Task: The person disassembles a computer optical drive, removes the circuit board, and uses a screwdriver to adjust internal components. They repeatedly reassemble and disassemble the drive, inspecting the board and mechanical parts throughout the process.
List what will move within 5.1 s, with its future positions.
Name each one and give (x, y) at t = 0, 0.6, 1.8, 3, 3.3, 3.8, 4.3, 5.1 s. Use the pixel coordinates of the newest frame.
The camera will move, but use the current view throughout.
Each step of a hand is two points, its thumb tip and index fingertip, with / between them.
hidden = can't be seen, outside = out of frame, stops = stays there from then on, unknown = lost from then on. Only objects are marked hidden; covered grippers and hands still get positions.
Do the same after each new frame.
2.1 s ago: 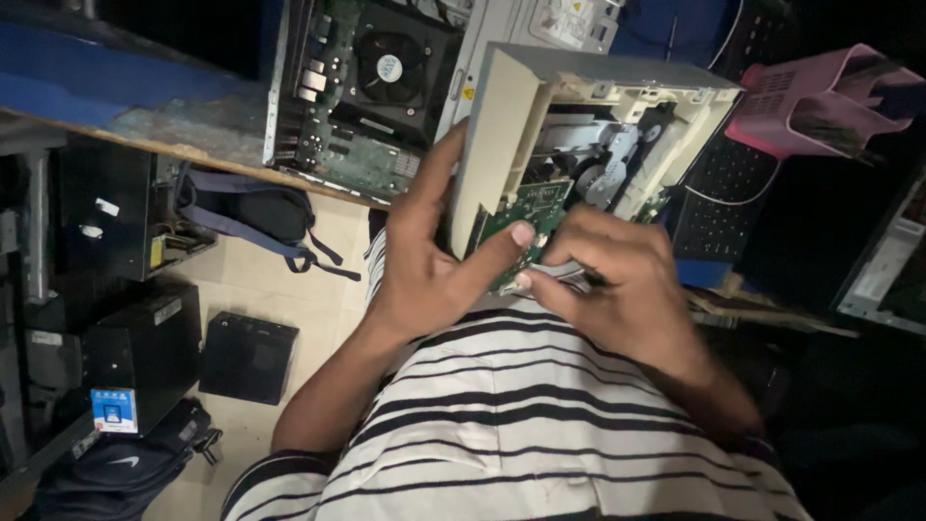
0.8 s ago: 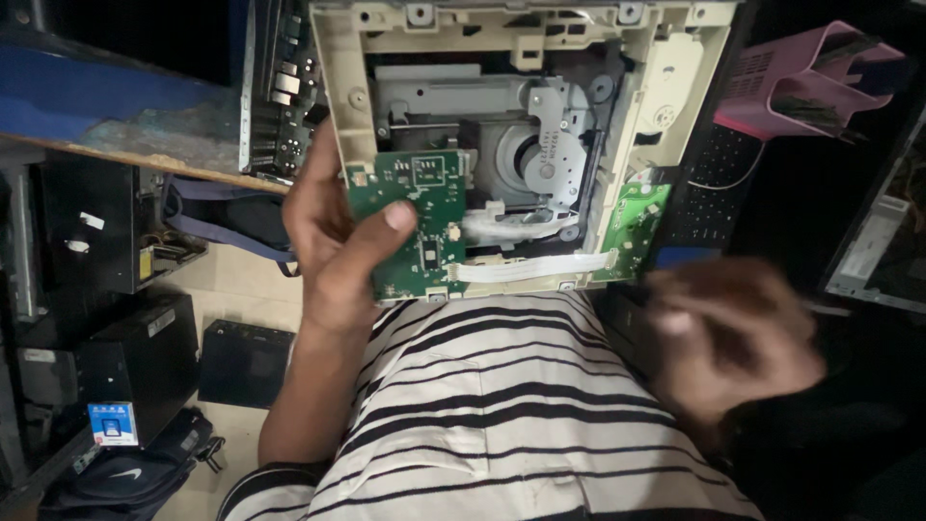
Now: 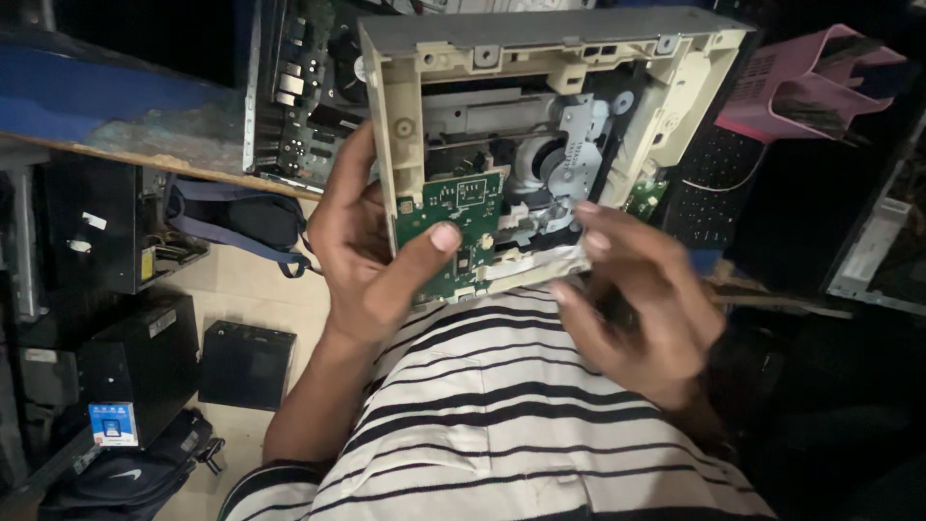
left hand: (447, 229)/(397, 117) (448, 228)/(405, 113) (416, 227)/(398, 132) (462, 243)/(412, 135) (459, 244)/(412, 133) (458, 243)/(411, 137) (457, 245)/(411, 127) (454, 244)/(408, 125)
right hand: (555, 276)/(588, 262) (516, 308)/(521, 250) (540, 305)/(565, 265) (533, 270)/(546, 264) (534, 265)/(546, 256) (538, 264)/(551, 263) (534, 272)/(546, 262) (539, 267)/(543, 264)

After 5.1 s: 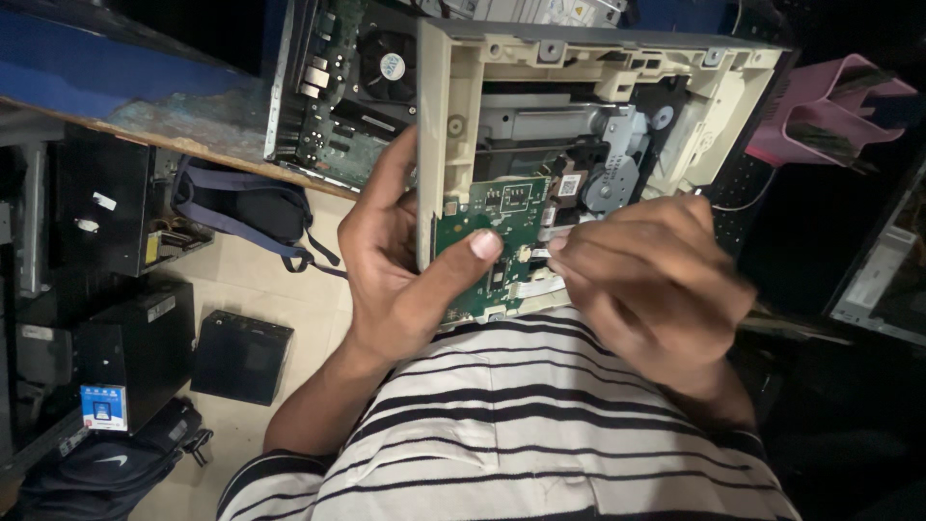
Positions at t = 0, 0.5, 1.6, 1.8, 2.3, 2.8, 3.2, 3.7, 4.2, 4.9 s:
optical disc drive: (579, 162) (579, 162) (587, 164) (592, 161) (595, 158) (591, 156) (576, 144) (580, 140) (588, 143) (638, 194)
left hand: (484, 236)/(445, 118) (486, 234)/(442, 127) (507, 242)/(455, 132) (509, 252)/(459, 141) (519, 260)/(461, 151) (504, 202)/(469, 111) (479, 136)/(494, 113) (473, 125)/(505, 119) (478, 129)/(510, 115) (541, 281)/(557, 146)
right hand: (563, 265)/(568, 262) (552, 272)/(557, 264) (559, 249)/(579, 226) (555, 257)/(573, 232) (561, 258)/(573, 253) (593, 251)/(637, 208) (681, 228)/(695, 175) (709, 152)/(666, 138) (730, 176)/(674, 162) (658, 114)/(608, 102)

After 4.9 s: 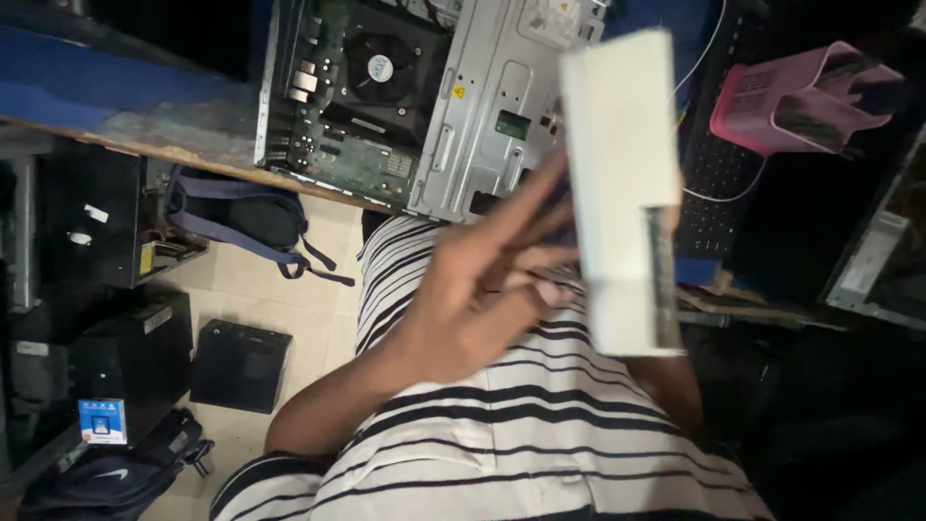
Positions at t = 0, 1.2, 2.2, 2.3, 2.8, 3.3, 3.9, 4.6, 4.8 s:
optical disc drive: (625, 195) (649, 185) (637, 116) (615, 120) (574, 243) (540, 250) (598, 215) (510, 133) (523, 133)
left hand: (530, 286)/(541, 152) (569, 312)/(573, 164) (536, 197)/(546, 75) (545, 184)/(546, 45) (492, 237)/(469, 174) (444, 192)/(430, 196) (505, 224)/(468, 167) (455, 155)/(403, 81) (453, 157)/(407, 90)
right hand: (643, 115)/(594, 104) (620, 131)/(576, 131) (668, 150)/(625, 149) (670, 141)/(626, 142) (696, 315)/(723, 246) (703, 330)/(743, 265) (693, 209)/(678, 147) (601, 207)/(599, 159) (605, 212)/(606, 160)

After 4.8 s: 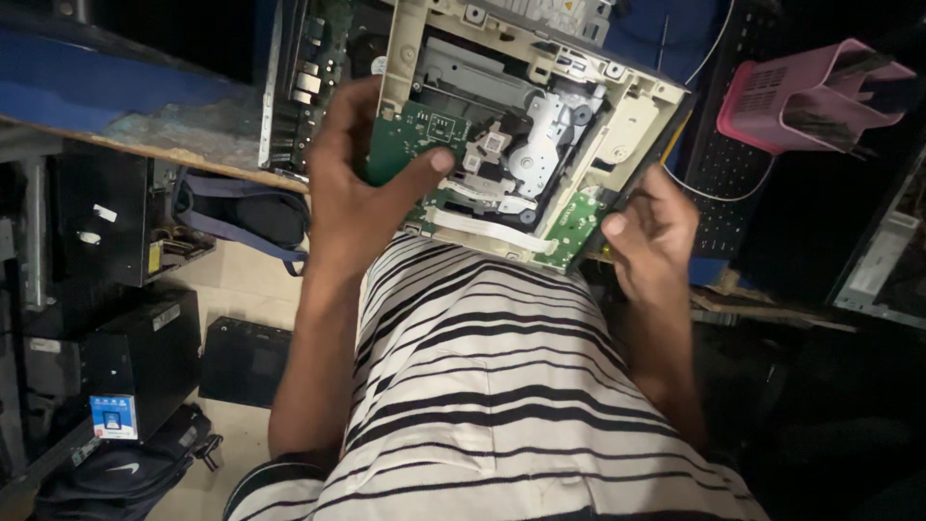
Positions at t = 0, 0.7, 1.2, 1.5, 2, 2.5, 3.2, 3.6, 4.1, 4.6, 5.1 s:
optical disc drive: (521, 133) (531, 137) (536, 136) (538, 138) (554, 144) (546, 141) (511, 192) (490, 161) (506, 159) (545, 207) (560, 213)
left hand: (450, 158)/(403, 90) (454, 163)/(408, 95) (457, 162)/(410, 92) (457, 166)/(406, 91) (472, 191)/(438, 125) (447, 163)/(430, 112) (468, 156)/(464, 142) (461, 167)/(395, 124) (471, 173)/(390, 134) (496, 235)/(408, 189) (480, 250)/(396, 191)
right hand: (604, 212)/(606, 159) (624, 216)/(622, 155) (632, 216)/(627, 153) (632, 216)/(627, 153) (650, 195)/(633, 153) (658, 181)/(637, 140) (578, 253)/(609, 179) (589, 187)/(600, 184) (613, 179)/(620, 204) (707, 215)/(698, 152) (716, 212)/(688, 159)

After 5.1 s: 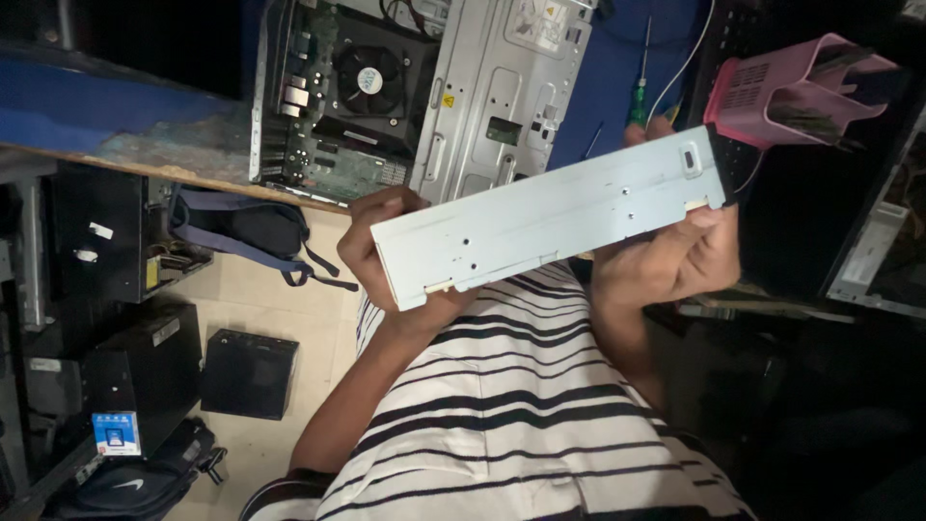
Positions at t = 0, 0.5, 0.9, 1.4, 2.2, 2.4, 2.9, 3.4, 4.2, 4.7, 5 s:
optical disc drive: (550, 217) (490, 212) (477, 148) (512, 146) (486, 150) (467, 158) (462, 159) (502, 176) (503, 171) (519, 173) (527, 171)
left hand: (471, 256)/(386, 201) (422, 183)/(414, 162) (497, 214)/(532, 221) (472, 172)/(516, 179) (420, 152)/(423, 154) (429, 165)/(382, 117) (432, 162)/(379, 114) (484, 191)/(403, 152) (474, 178)/(413, 140) (440, 160)/(427, 152) (402, 154)/(431, 150)
right hand: (705, 212)/(676, 158) (689, 242)/(638, 159) (534, 255)/(542, 165) (537, 240)/(582, 113) (587, 243)/(608, 164) (569, 223)/(602, 163) (561, 222)/(583, 144) (618, 122)/(620, 98) (596, 159)/(632, 97) (616, 159)/(638, 108) (622, 154)/(638, 104)

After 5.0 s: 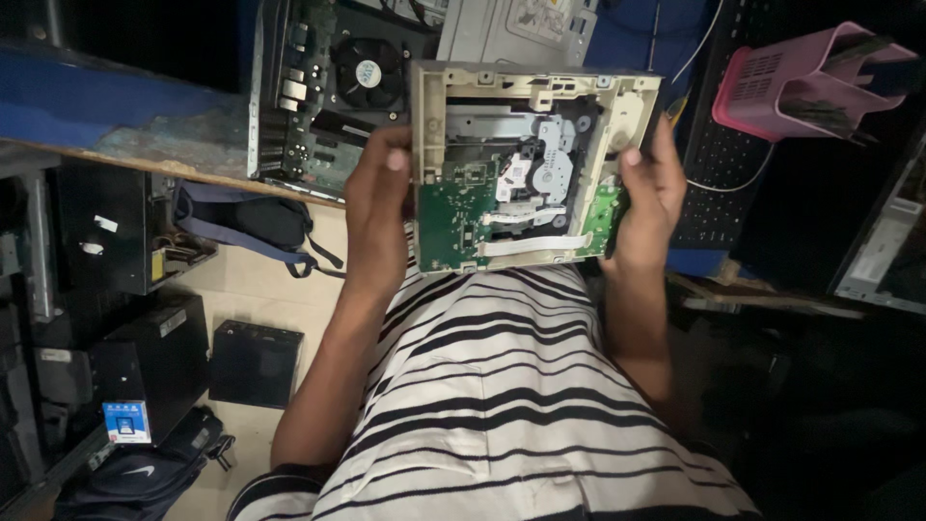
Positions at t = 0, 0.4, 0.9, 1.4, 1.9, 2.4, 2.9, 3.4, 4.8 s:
optical disc drive: (527, 168) (535, 165) (539, 166) (533, 164) (506, 168) (478, 149) (478, 149) (486, 144) (484, 143)
green-handled screwdriver: (651, 96) (651, 96) (651, 96) (651, 96) (651, 96) (651, 96) (640, 82) (459, 193) (586, 141)
left hand: (399, 151)/(430, 147) (422, 193)/(445, 137) (449, 207)/(473, 140) (446, 206)/(465, 138) (454, 195)/(439, 144) (428, 185)/(409, 146) (430, 184)/(417, 142) (436, 179)/(423, 139) (436, 177)/(422, 138)
right hand: (624, 150)/(641, 99) (631, 137)/(616, 106) (609, 142)/(586, 123) (606, 142)/(582, 107) (583, 150)/(587, 121) (633, 111)/(665, 97) (694, 79)/(703, 66) (552, 166)/(573, 157) (574, 163)/(590, 154)

